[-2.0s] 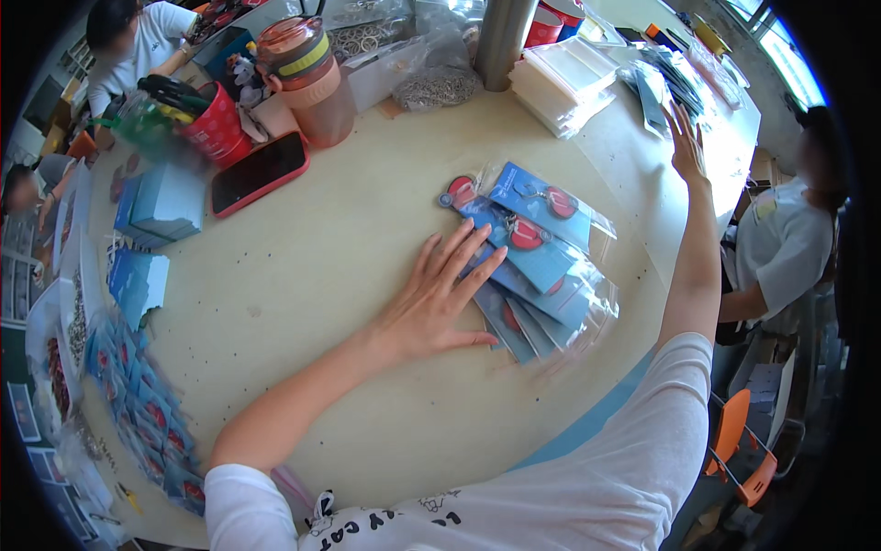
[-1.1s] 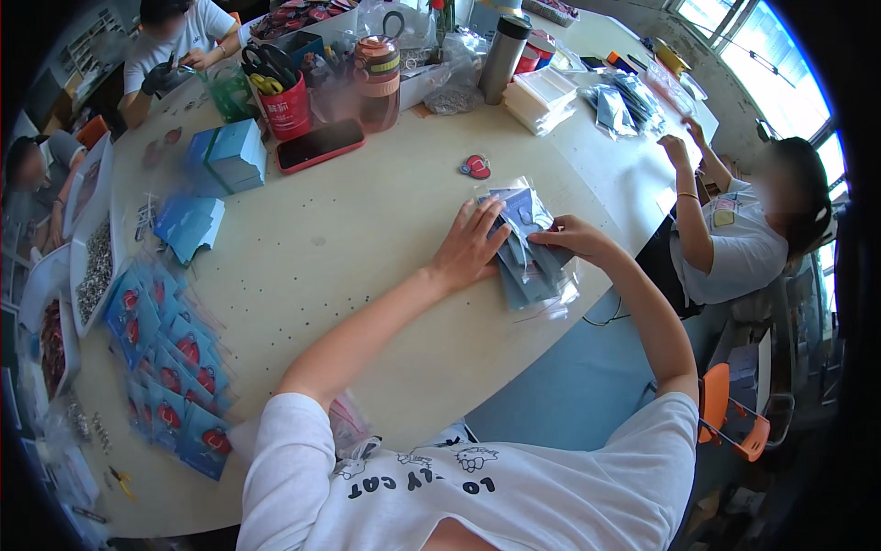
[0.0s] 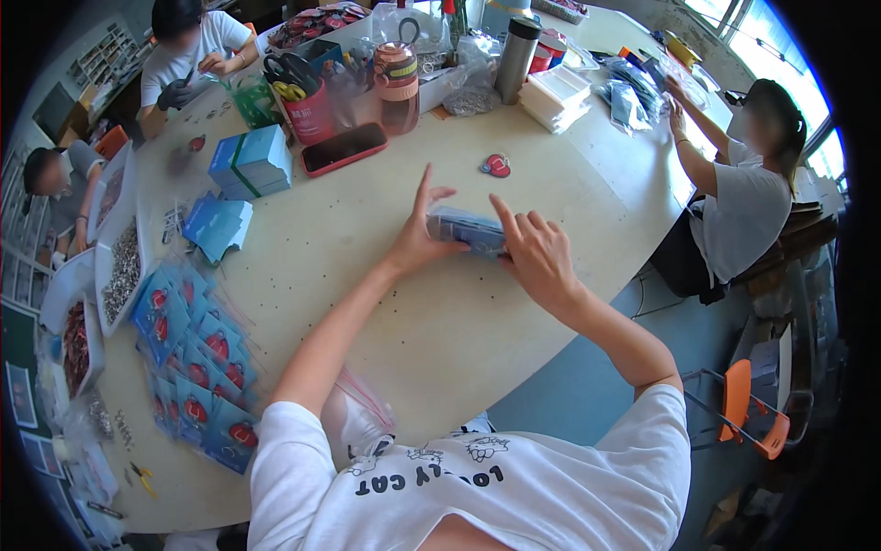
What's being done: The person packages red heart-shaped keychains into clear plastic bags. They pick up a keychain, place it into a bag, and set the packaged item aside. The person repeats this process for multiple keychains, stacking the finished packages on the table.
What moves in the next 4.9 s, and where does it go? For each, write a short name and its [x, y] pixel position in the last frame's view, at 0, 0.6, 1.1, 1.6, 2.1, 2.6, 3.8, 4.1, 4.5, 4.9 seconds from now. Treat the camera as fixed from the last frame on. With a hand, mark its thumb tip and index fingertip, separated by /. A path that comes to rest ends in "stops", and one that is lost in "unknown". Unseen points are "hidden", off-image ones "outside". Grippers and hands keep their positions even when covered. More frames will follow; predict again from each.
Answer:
stack of bagged keychains: [468, 231] [521, 183] [547, 203] [536, 207] [531, 222] [527, 226] [620, 101] [616, 109] stops
left hand: [471, 253]/[434, 166] [505, 196]/[504, 157] [518, 212]/[521, 181] [508, 223]/[516, 190] [505, 225]/[512, 195] [512, 215]/[507, 192] [515, 225]/[514, 193] [516, 227]/[515, 198] [520, 210]/[519, 189] [230, 359]/[196, 337]
right hand: [509, 252]/[500, 199] [533, 202]/[530, 157] [594, 256]/[635, 191] [554, 241]/[593, 176] [534, 276]/[548, 217] [568, 229]/[543, 229] [633, 135]/[618, 112] [643, 145]/[617, 111] [519, 169]/[504, 146] [505, 149]/[506, 154]

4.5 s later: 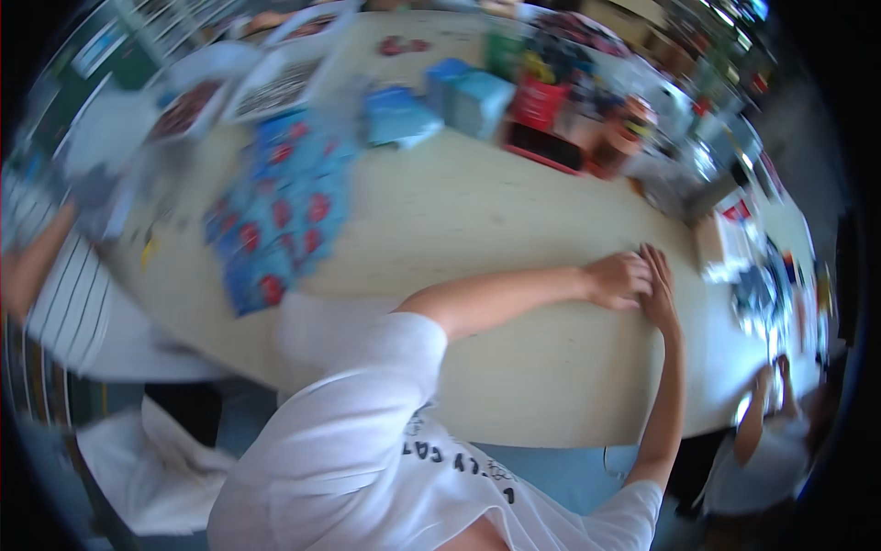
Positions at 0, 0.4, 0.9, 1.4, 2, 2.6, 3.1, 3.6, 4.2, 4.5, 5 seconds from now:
red heart keychain: [650, 269] [651, 272] hidden hidden hidden [264, 117] [520, 326] [529, 347] stops
large pile of bagged keychains: [282, 207] [282, 207] [282, 207] [282, 207] [282, 207] [282, 207] [282, 207] [282, 207] [282, 207] [282, 207] [316, 246]
stack of empty clear bags: [330, 328] [330, 328] [330, 328] [330, 328] [330, 328] [330, 328] [330, 328] [350, 376] [542, 180] stops
left hand: [634, 314]/[646, 298] [322, 225]/[311, 183] [265, 280]/[234, 214] [275, 285]/[252, 215] unknown
right hand: [654, 282]/[658, 254] [658, 258]/[655, 261] [286, 115]/[287, 116] [257, 163]/[274, 161] [271, 197]/[283, 193] [271, 95]/[272, 111] [510, 314]/[506, 313] [377, 398]/[388, 363] [543, 193]/[550, 165] [545, 149]/[541, 111] [299, 182]/[316, 158]

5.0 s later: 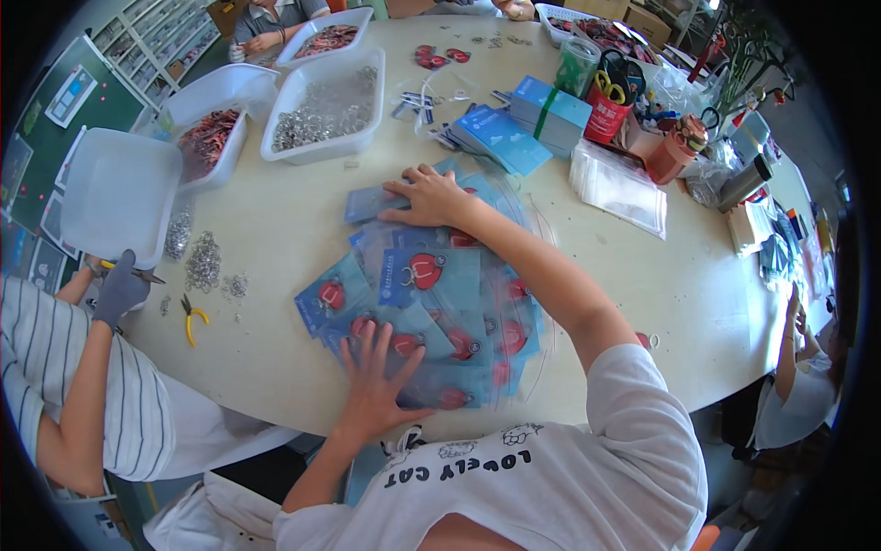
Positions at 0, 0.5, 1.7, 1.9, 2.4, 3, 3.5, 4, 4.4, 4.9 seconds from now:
red heart keychain: [643, 342] [643, 342] [529, 402] [502, 413] [501, 415] [580, 419] [688, 364] [703, 340] [702, 364] [627, 396]
large pile of bagged keychains: [427, 289] [495, 313] [546, 307] [526, 305] [544, 305] [612, 326] [684, 298] [692, 284] [712, 287] [712, 287]
left hand: [433, 411]/[422, 350] [486, 421]/[490, 361] [524, 385]/[516, 309] [480, 231]/[480, 191] [526, 263]/[553, 220] [606, 288]/[637, 265] [688, 259]/[701, 238] [702, 233]/[709, 203] [648, 243]/[636, 213] [642, 274]/[623, 232]
right hand: [384, 220]/[391, 189] [454, 265]/[449, 221] [531, 422]/[535, 415] [501, 408]/[516, 403] [501, 414]/[517, 410] [584, 412]/[595, 402] [695, 355]/[699, 355] [711, 332]/[715, 331] [706, 359]/[705, 359] [638, 385]/[642, 386]

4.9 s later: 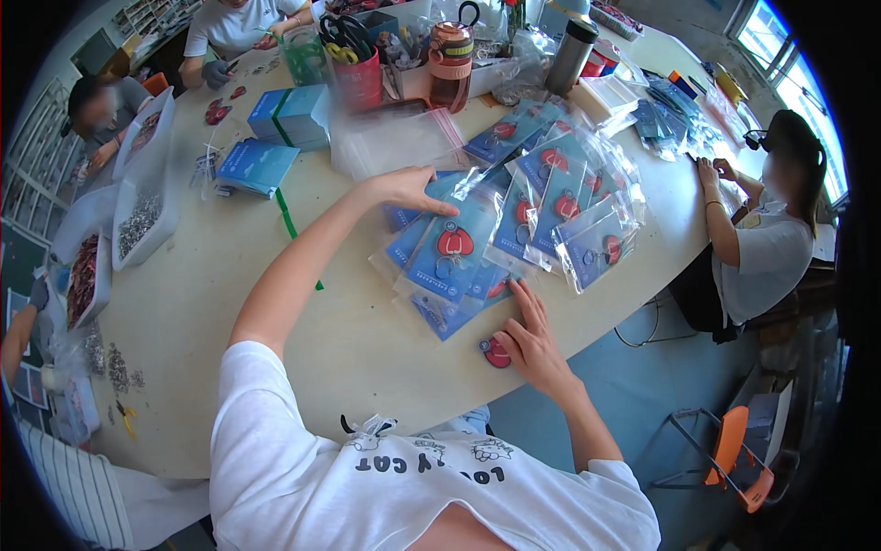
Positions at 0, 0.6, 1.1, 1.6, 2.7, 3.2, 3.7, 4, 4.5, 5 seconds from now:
red heart keychain: [496, 353] [461, 362] [436, 363] [442, 320] [433, 318] stops
bunch of bagged keychains: [443, 255] [427, 265] [381, 278] [358, 301] [237, 240] [302, 247] [317, 246] [315, 249] [281, 261] [298, 251]
single bagged keychain: hidden hidden hidden [430, 253] [430, 253] [382, 271] [325, 261] [299, 276] hidden hidden
left hand: [453, 218]/[431, 182] [432, 258]/[431, 227] [357, 297]/[356, 263] [344, 310]/[338, 279] [234, 267]/[218, 219] [276, 273]/[282, 220] [282, 274]/[291, 230] [286, 272]/[291, 232] [253, 334]/[192, 281] [293, 291]/[228, 225]
right hand: [497, 339]/[507, 338] [456, 346]/[456, 335] [427, 358]/[432, 345] [446, 301]/[443, 317] [428, 239]/[434, 198] [422, 258]/[424, 229] [373, 251]/[380, 207] [335, 256]/[326, 210] [336, 248]/[324, 224] [342, 266]/[322, 214]

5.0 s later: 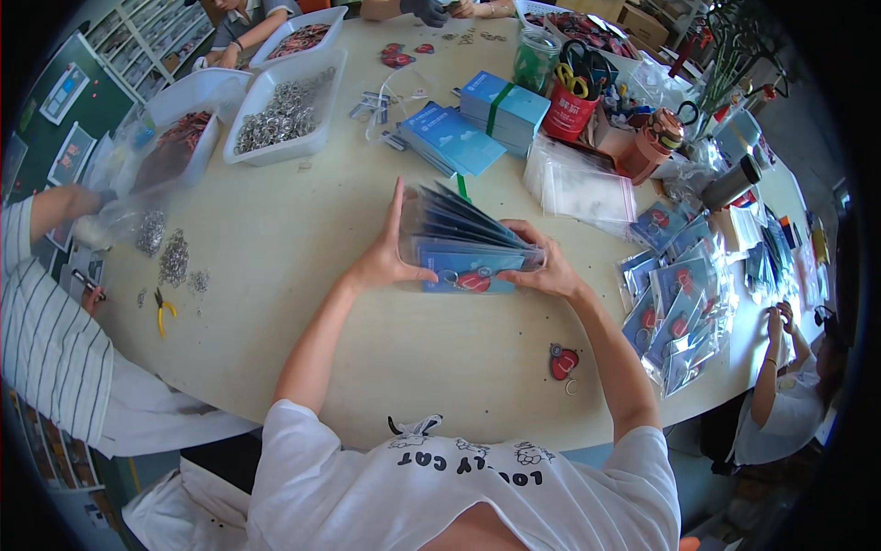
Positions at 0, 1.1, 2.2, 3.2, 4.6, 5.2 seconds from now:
bunch of bagged keychains: [465, 245] [475, 252] [804, 266] [776, 254] [771, 249] [771, 249]
left hand: [439, 278]/[400, 181] [430, 300]/[433, 234] [780, 237]/[800, 242] [769, 237]/[778, 237] [449, 252]/[437, 251] [453, 174]/[451, 185]
right hand: [502, 279]/[501, 221] [523, 310]/[501, 251] [787, 306]/[800, 283] [767, 301]/[775, 265] [561, 206]/[561, 185] [520, 156]/[525, 160]

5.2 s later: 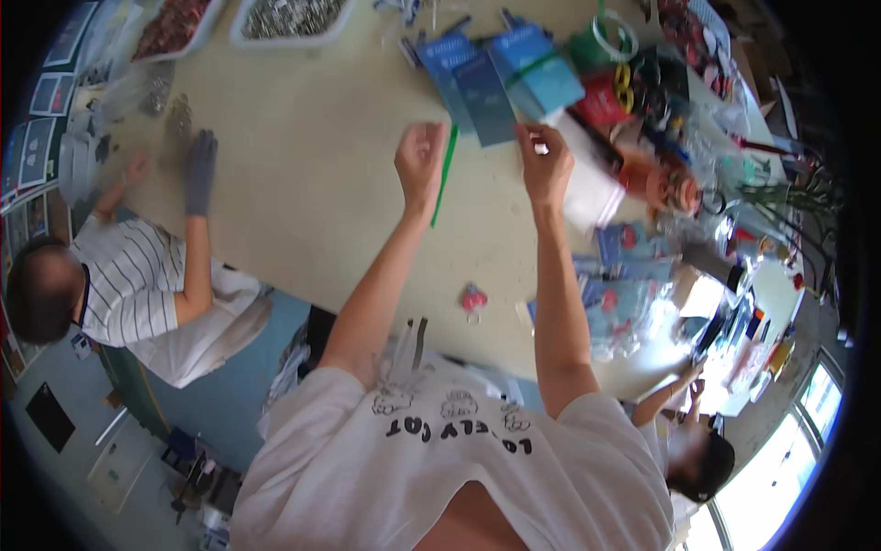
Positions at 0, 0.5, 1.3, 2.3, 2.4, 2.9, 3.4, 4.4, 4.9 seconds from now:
red heart keychain: [474, 299] [472, 294] [497, 313] [536, 284] [540, 275] [573, 261] [590, 301] [583, 303] [554, 297]
blue backing card: [486, 99] [409, 281] [489, 324] [546, 277] [552, 267] [589, 254] [605, 290] [610, 299] [571, 290]
left hand: [443, 127]/[439, 130] [400, 260]/[398, 249] [478, 297]/[483, 285] [539, 256]/[537, 234] [547, 242]/[546, 220] [573, 218]/[574, 201] [579, 177]/[593, 159] [577, 156]/[577, 149] [563, 134]/[573, 118]
right hand: [518, 131]/[523, 133] [483, 323]/[478, 317] [503, 296]/[515, 283] [542, 286]/[543, 261] [561, 276]/[564, 248] [580, 270]/[570, 266] [597, 306]/[590, 303] [590, 307]/[583, 301] [563, 304]/[558, 300]

